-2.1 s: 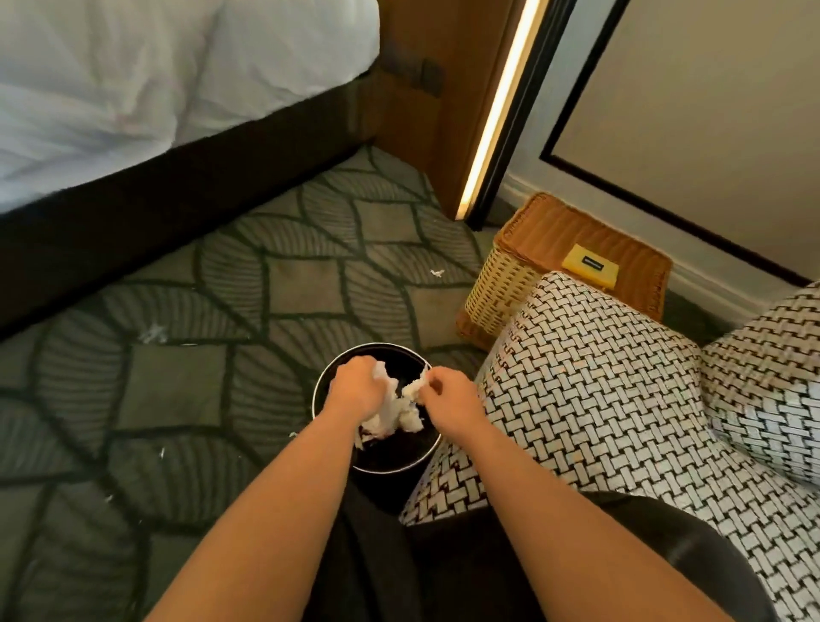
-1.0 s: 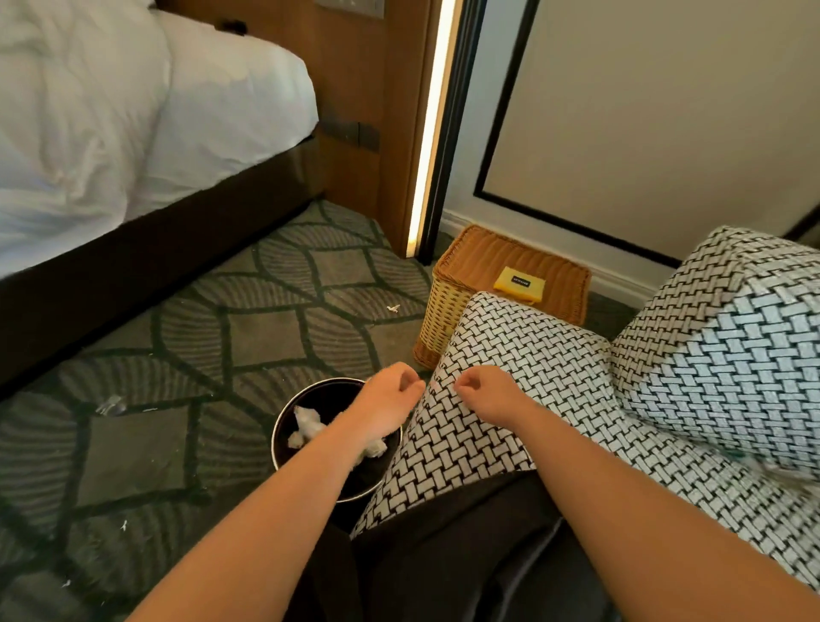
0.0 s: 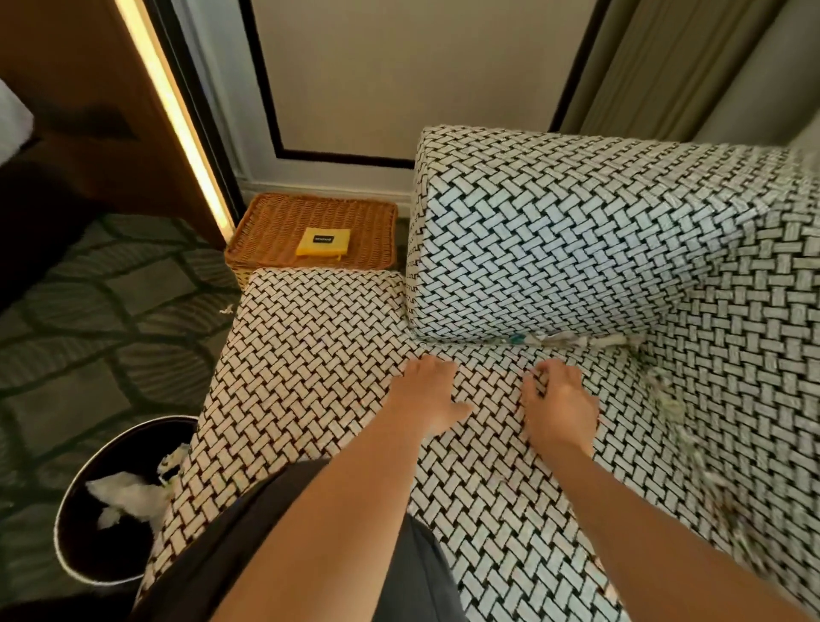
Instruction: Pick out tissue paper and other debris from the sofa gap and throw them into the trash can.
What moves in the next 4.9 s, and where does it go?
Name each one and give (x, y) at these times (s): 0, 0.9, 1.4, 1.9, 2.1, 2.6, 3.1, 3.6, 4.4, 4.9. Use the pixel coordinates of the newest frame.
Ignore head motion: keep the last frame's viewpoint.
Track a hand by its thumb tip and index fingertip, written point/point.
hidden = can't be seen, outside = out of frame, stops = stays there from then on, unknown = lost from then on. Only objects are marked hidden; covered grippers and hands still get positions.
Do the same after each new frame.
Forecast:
teal and white wrapper: (519, 340) (519, 340) (519, 340) (519, 340) (519, 340) (519, 340) (519, 340) (519, 340) (530, 320) (539, 323)
left hand: (470, 404)/(453, 359) (518, 342)/(482, 352) (517, 341)/(486, 339) (511, 334)/(498, 345) (511, 335)/(502, 347) (525, 342)/(503, 339) (529, 344)/(502, 350) (515, 332)/(506, 350) (505, 331)/(504, 345) (492, 318)/(500, 338)
right hand: (525, 375)/(538, 367) (531, 357)/(554, 345) (536, 344)/(572, 330) (540, 335)/(550, 340) (548, 334)/(551, 338) (565, 336)/(563, 341) (563, 334)/(563, 341) (562, 333)/(560, 342) (527, 329)/(530, 340) (548, 334)/(541, 343)

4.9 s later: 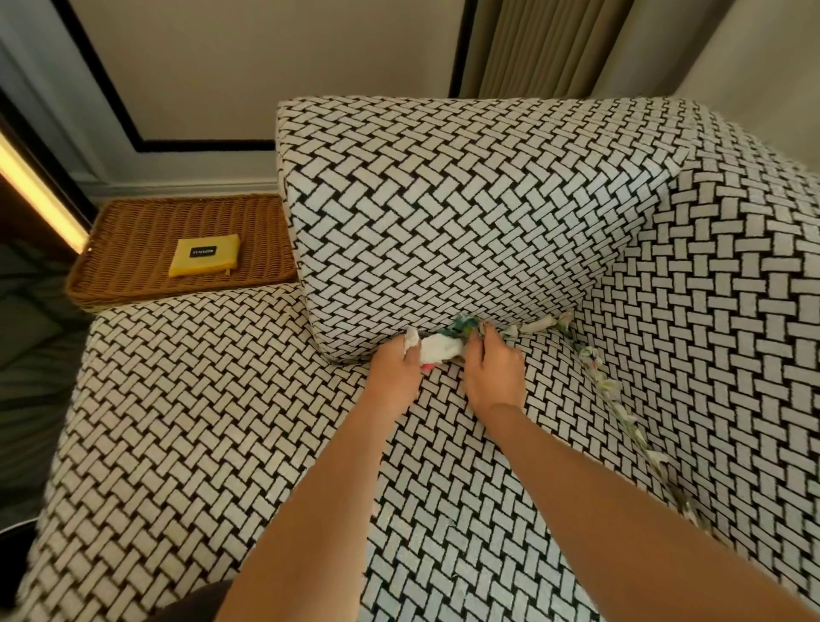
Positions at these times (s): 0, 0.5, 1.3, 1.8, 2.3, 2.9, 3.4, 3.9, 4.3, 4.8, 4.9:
white tissue wad: (434, 346) (427, 433) outside outside outside hidden hidden hidden hidden hidden hidden
teal and white wrapper: (465, 327) (464, 406) outside outside outside hidden hidden hidden hidden hidden hidden
left hand: (413, 327)/(427, 346) (401, 419)/(401, 425) outside outside outside outside (222, 525)/(248, 534) (433, 448)/(419, 433) (472, 378)/(451, 343) (485, 337)/(455, 359) (482, 336)/(448, 347)
right hand: (478, 333)/(472, 342) (464, 400)/(454, 412) outside outside outside outside/(9, 615) (363, 466)/(356, 462) (502, 405)/(510, 407) (513, 358)/(538, 340) (515, 340)/(533, 329) (516, 339)/(533, 328)

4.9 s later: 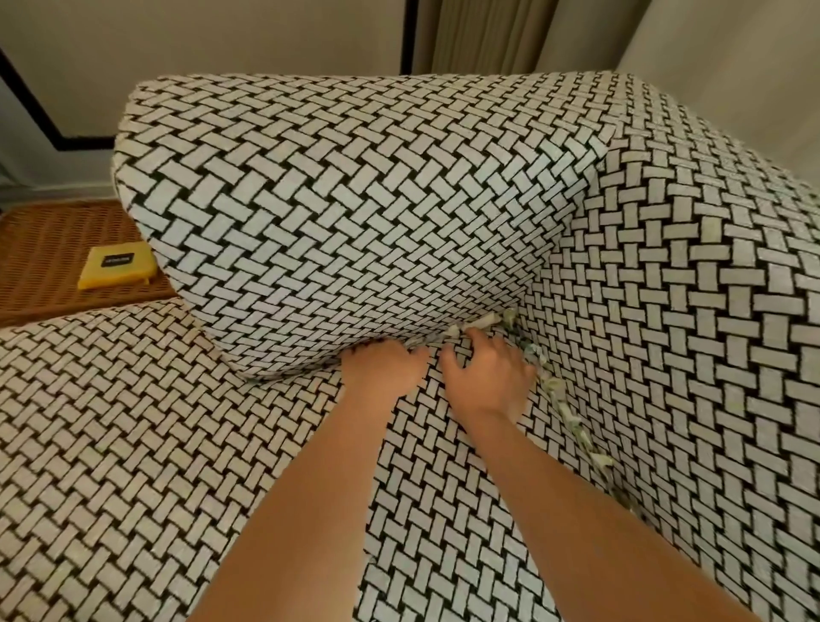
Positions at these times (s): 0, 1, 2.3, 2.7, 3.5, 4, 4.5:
white tissue piece: hidden hidden hidden hidden (384, 349) (346, 479) outside
small white tissue scrap: (452, 332) hidden hidden hidden (442, 348) (418, 442) (197, 507)
left hand: (418, 340)/(386, 352) (417, 341)/(399, 348) (399, 343)/(398, 367) (406, 337)/(399, 364) (382, 348)/(386, 372) (338, 471)/(350, 496) outside
right hand: (452, 341)/(473, 327) (451, 326)/(453, 337) (427, 329)/(442, 344) (432, 333)/(439, 349) (436, 360)/(431, 378) (412, 455)/(411, 504) (186, 541)/(186, 591)

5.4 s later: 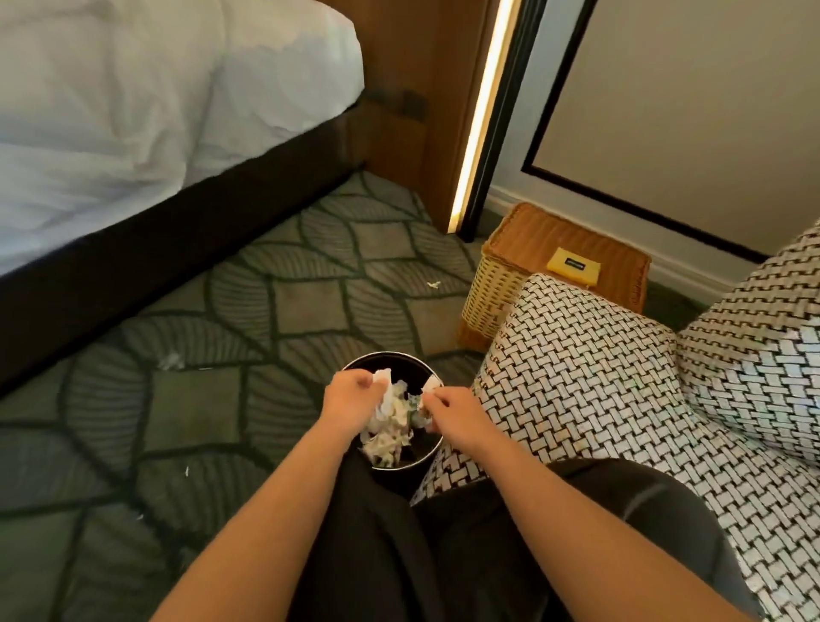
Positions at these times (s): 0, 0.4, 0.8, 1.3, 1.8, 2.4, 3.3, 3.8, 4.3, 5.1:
white tissue piece: (382, 382) (373, 382) (386, 409) hidden hidden hidden hidden hidden hidden hidden
small white tissue scrap: (432, 385) (412, 373) hidden hidden hidden hidden hidden hidden hidden hidden
left hand: (380, 379)/(367, 396) (370, 382)/(372, 385) (372, 380)/(373, 381) (444, 374)/(456, 400) (699, 425)/(679, 447) outside/(813, 527) outside outside outside outside
right hand: (421, 391)/(425, 422) (406, 385)/(405, 402) (415, 391)/(401, 392) (491, 391)/(476, 396) (679, 448)/(677, 479) outside outside outside outside outside

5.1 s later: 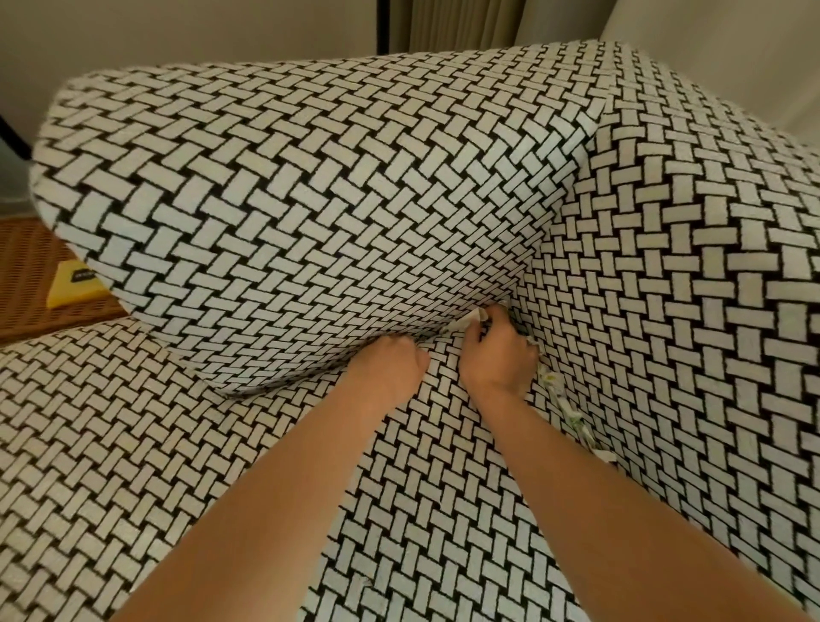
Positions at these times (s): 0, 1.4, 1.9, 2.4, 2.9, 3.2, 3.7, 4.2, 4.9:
rolled white tissue: (471, 318) (470, 318) (471, 317) (471, 318) (485, 312) (486, 310) (478, 319) (445, 373) (357, 539)
folded white tissue strip: hidden hidden hidden hidden hidden (455, 319) (454, 316) (414, 367) (306, 492)
left hand: (415, 342)/(407, 360) (409, 357)/(406, 361) (408, 354)/(414, 333) (450, 330)/(442, 337) (449, 320)/(444, 344) (450, 312)/(446, 325) (440, 313)/(438, 325) (388, 378)/(397, 373) (246, 532)/(265, 522)
right hand: (478, 317)/(486, 311) (481, 315)/(486, 309) (480, 316)/(485, 311) (472, 316)/(476, 318) (505, 310)/(498, 315) (506, 309)/(499, 315) (501, 307)/(491, 316) (461, 340)/(450, 365) (375, 497)/(357, 534)

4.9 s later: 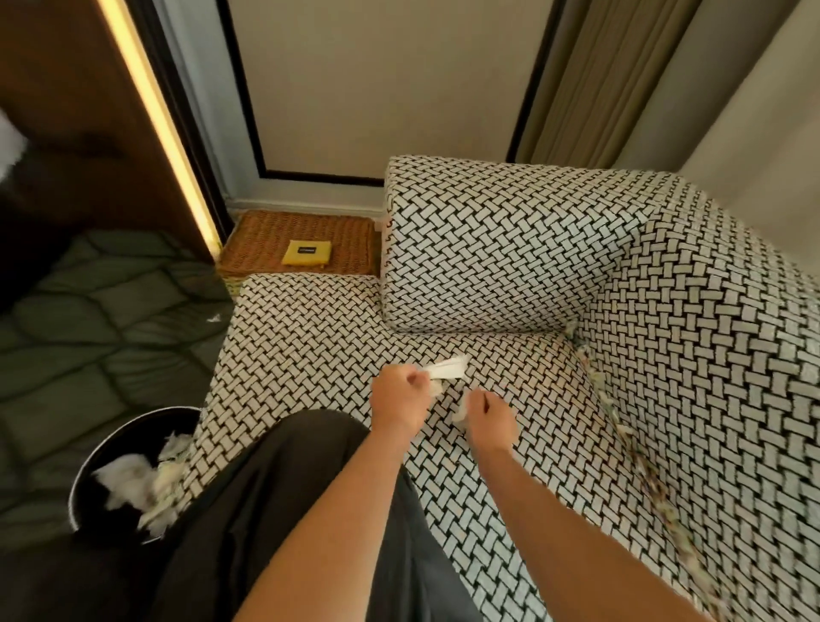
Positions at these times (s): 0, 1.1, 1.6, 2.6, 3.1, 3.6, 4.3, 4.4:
rolled white tissue: (461, 408) (161, 441) (141, 458) hidden hidden hidden hidden hidden
folded white tissue strip: (445, 369) (116, 441) (129, 443) hidden hidden hidden hidden hidden
left hand: (422, 368)/(424, 374) (88, 457)/(89, 476) (101, 453)/(112, 466) (203, 389)/(218, 406) (363, 359)/(365, 367) (468, 385)/(462, 385) (511, 365)/(509, 347) (512, 363)/(510, 346)
right hand: (476, 389)/(461, 406) (167, 412)/(167, 427) (153, 436)/(152, 446) (223, 389)/(225, 380) (421, 388)/(423, 371) (522, 395)/(539, 377) (535, 345)/(564, 335) (536, 341)/(568, 332)

